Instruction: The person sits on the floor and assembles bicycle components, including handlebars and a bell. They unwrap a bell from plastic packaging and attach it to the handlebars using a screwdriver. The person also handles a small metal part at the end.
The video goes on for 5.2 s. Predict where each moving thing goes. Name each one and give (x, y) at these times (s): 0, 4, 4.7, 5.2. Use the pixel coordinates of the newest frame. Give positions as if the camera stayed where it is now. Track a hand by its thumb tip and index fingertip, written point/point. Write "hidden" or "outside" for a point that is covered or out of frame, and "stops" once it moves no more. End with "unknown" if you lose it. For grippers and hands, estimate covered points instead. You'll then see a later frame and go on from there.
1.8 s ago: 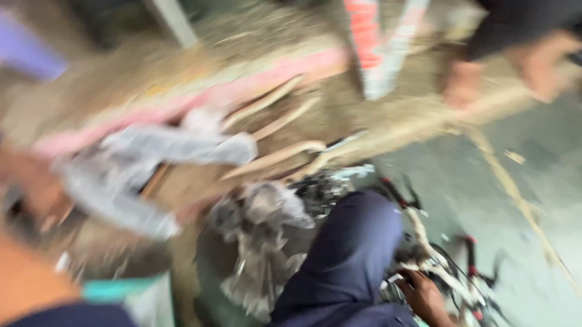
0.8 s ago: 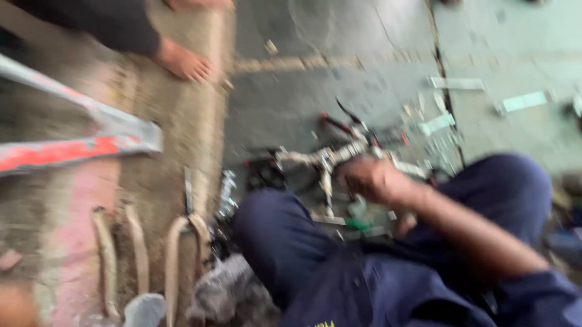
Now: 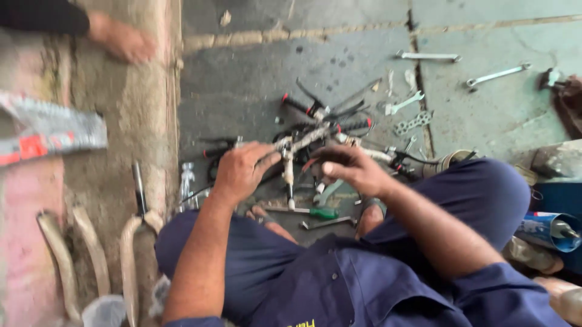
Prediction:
paper-wrapped handlebar with black grips: (287, 147) (258, 149) (265, 112) (268, 113)
thin steel brake cable: hidden (422, 164) (460, 127) (453, 134)
black cable housing with metal tip: (195, 195) (203, 134) (272, 136) (251, 122)
left hand: (277, 157)/(272, 149) (226, 133)/(230, 129) (269, 107)/(262, 101) (269, 111)/(251, 72)
right hand: (326, 164)/(316, 155) (335, 107)/(328, 101) (407, 80)/(396, 75) (389, 93)/(380, 88)

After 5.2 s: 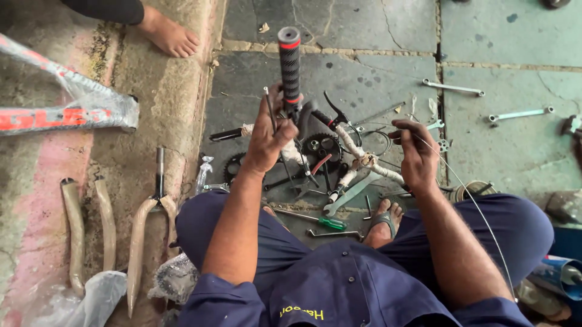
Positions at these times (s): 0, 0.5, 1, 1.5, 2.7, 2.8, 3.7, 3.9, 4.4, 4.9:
paper-wrapped handlebar with black grips: (289, 127) (269, 140) (272, 131) (282, 136) (276, 134) (273, 133) (274, 132) (274, 133) (273, 134) (258, 122)
thin steel brake cable: (459, 180) (453, 147) (405, 125) (417, 139) (398, 200) (399, 206) (389, 217) (376, 211) (328, 185) (319, 183)
black cable housing with metal tip: (276, 132) hidden hidden hidden hidden hidden hidden hidden hidden (214, 155)
left hand: (295, 126)/(284, 87) (290, 128)/(277, 100) (298, 132)/(282, 104) (308, 141)/(291, 105) (299, 132)/(284, 103) (298, 132)/(283, 104) (300, 132)/(283, 104) (300, 131)/(283, 104) (295, 130)/(277, 101) (278, 126)/(266, 97)
right hand: (405, 131)/(397, 124) (407, 125)/(395, 116) (354, 107)/(340, 103) (370, 115)/(365, 106) (367, 190)/(379, 174) (366, 207)/(380, 182) (354, 190)/(361, 185) (344, 179)/(348, 178) (328, 153)/(324, 136) (329, 181)/(311, 167)

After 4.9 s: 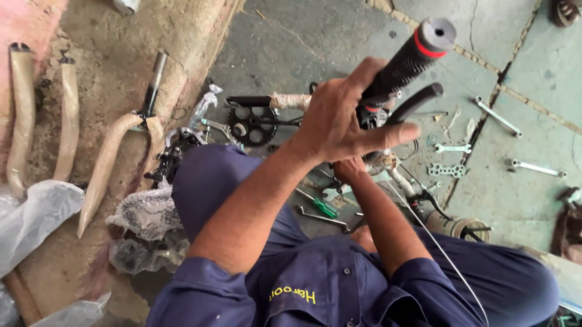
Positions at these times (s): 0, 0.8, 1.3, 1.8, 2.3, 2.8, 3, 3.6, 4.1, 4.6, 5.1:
paper-wrapped handlebar with black grips: (371, 111) (362, 129) (357, 106) (363, 110) (362, 107) (373, 112) (379, 115) (380, 109) (386, 113) (394, 113) (373, 102)
thin steel brake cable: (432, 238) (428, 248) (460, 253) (453, 227) (442, 197) (460, 218) (468, 213) (491, 240) (493, 254) (486, 225) (359, 162)
red-handled pliers: hidden hidden (395, 137) (421, 148) (390, 143) (388, 148) (386, 147) (395, 149) (365, 151) (354, 167) (354, 167)
black cable housing with metal tip: (286, 123) (275, 142) (279, 134) (282, 136) (275, 136) (282, 134) (291, 129) (310, 137) (314, 138) (314, 140) hidden
left hand: (409, 138)/(394, 79) (400, 150)/(385, 93) (402, 114)/(378, 67) (403, 114)/(377, 76) (411, 118)/(380, 75) (414, 126)/(390, 78) (421, 133)/(400, 78) (435, 112)/(401, 75) (437, 122)/(406, 80) (448, 126)/(414, 85) (448, 78)/(398, 51)
right hand: (335, 160)/(323, 139) (351, 160)/(352, 150) (389, 149)/(386, 156) (393, 169)/(392, 158) (380, 159)/(389, 140) (381, 164)/(389, 142) (386, 164)/(396, 147) (387, 171)/(408, 167) (359, 169)/(367, 160) (358, 150)/(362, 142) (351, 180)/(349, 176)

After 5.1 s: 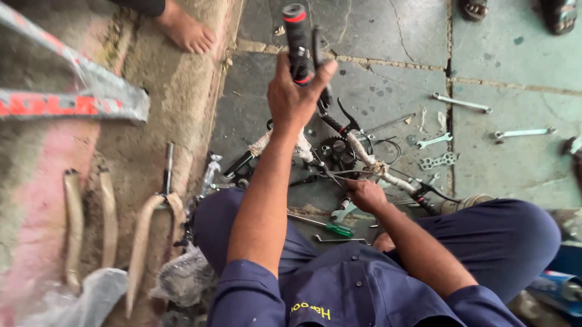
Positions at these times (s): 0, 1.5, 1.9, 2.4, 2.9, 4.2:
paper-wrapped handlebar with black grips: (300, 104) (309, 104) (309, 100) (311, 96) (313, 96) (312, 104)
thin steel brake cable: (350, 173) (344, 123) (349, 110) (345, 109) (345, 111) (334, 132)
left hand: (334, 68)/(305, 67) (345, 75)/(313, 75) stops
right hand: (349, 190)/(347, 188) (342, 106)/(346, 102) (348, 108)/(348, 102) (345, 102)/(358, 89) (349, 96)/(361, 86) (328, 124)/(335, 111)

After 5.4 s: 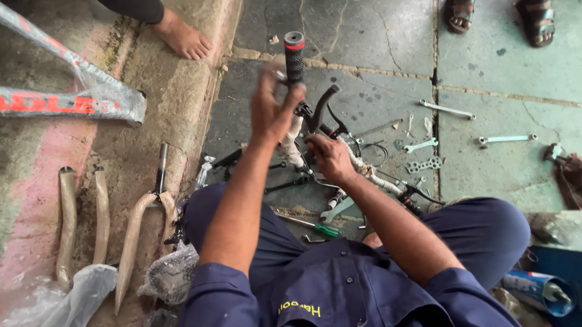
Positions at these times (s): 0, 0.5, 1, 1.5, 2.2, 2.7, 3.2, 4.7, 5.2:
paper-wrapped handlebar with black grips: (293, 127) (263, 143) (244, 171) (270, 201) (270, 201) (270, 201) (270, 201) hidden hidden
thin steel brake cable: (314, 163) (324, 144) (349, 135) (387, 126) (404, 131) (385, 163) (371, 162) (386, 150) (389, 139)
black cable housing with metal tip: (280, 77) (212, 67) (155, 170) (173, 194) (269, 119) (304, 134) (306, 142) hidden hidden
left hand: (303, 83)/(284, 63) (234, 78)/(220, 44) (189, 161)/(166, 153) (154, 202)/(159, 151) (276, 120)/(285, 108) (305, 139)/(325, 133) (310, 146)/(330, 140) unknown
right hand: (310, 143)/(307, 139) (389, 150)/(382, 147) (451, 112)/(439, 108) (428, 113)/(412, 110) (414, 138)/(414, 132) (410, 180)/(403, 167) (382, 175)/(381, 161) (347, 158)/(339, 163) (341, 151)/(336, 150)

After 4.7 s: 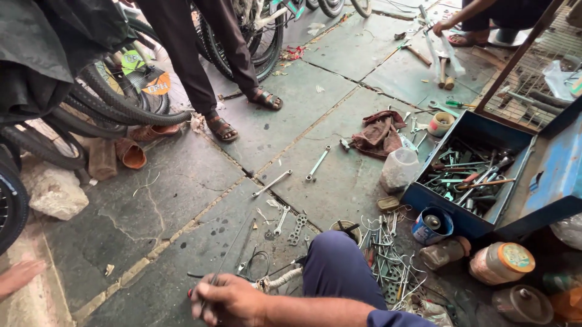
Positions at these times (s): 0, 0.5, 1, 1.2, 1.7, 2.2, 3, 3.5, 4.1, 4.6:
thin steel brake cable: (227, 253) (224, 242) (187, 306) (191, 319) outside (177, 312) (209, 255) outside outside outside
right hand: (201, 291)/(199, 301) (192, 291)/(189, 291) outside outside outside outside (191, 275)/(197, 265) outside outside outside

